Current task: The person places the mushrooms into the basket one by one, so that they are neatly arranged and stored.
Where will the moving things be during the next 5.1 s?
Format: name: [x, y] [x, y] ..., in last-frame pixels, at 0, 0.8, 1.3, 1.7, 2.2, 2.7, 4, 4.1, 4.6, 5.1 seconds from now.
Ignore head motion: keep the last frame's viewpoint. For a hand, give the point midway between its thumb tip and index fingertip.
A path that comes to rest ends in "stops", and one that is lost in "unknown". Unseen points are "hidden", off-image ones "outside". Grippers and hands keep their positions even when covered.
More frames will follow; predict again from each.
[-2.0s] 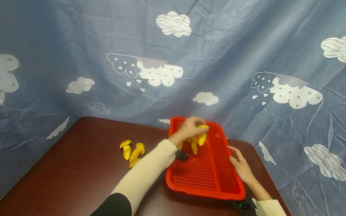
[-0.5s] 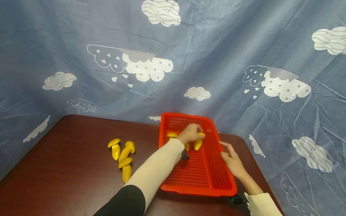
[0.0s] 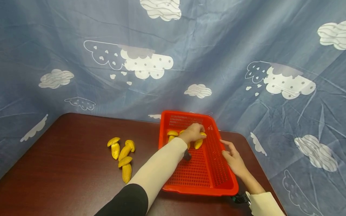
left hand: [212, 136] [211, 136] [212, 134] [217, 125] [215, 120] [210, 120] [173, 120] [170, 120] [157, 128] [144, 143]

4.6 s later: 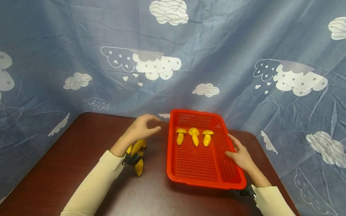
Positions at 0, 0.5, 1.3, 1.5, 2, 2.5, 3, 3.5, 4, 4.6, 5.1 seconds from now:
yellow mushroom: [139, 165] [139, 165] [139, 165] [139, 165] [139, 165] [140, 165] [140, 165] [140, 165] [141, 164] [142, 160] [148, 155]
left hand: [166, 126] [154, 140] [148, 152] [147, 153] [147, 154] [147, 156] [147, 157] [147, 158] [148, 157] [149, 153] [155, 148]

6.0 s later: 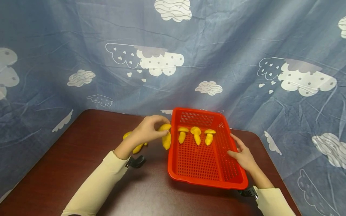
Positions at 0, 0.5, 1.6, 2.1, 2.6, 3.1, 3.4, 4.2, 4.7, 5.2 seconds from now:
yellow mushroom: [167, 137] [178, 138] [187, 150] [185, 154] [183, 156] [181, 157] stops
left hand: [175, 129] [187, 130] [199, 144] [197, 149] [196, 152] [194, 153] [193, 154] [194, 154] [198, 146] [191, 135]

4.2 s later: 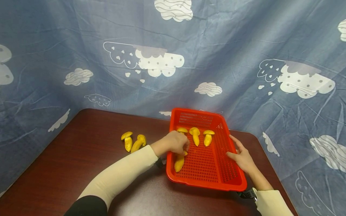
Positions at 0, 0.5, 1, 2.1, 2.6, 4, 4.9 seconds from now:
left hand: [193, 155] [198, 148] [190, 136] [171, 130] [165, 129] [154, 142] [153, 144]

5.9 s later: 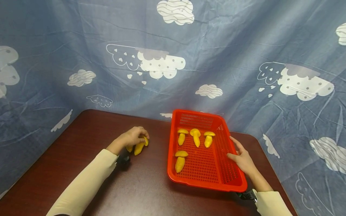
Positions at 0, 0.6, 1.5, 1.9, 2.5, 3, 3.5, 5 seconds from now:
yellow mushroom: [141, 146] [144, 145] [150, 143] [153, 140] [160, 134] [169, 132] [180, 139] [198, 158]
left hand: [153, 141] [154, 138] [158, 134] [160, 132] [167, 125] [176, 123] [186, 131] [207, 151]

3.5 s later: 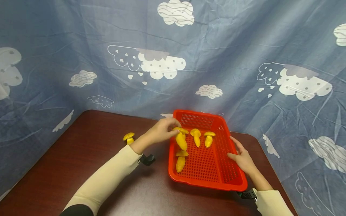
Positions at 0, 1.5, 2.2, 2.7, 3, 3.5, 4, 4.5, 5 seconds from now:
yellow mushroom: [181, 139] [199, 157] [200, 161] [198, 164] stops
left hand: [186, 131] [207, 150] [208, 155] [206, 157] [205, 158] [208, 154] [205, 144] [199, 142] [187, 138]

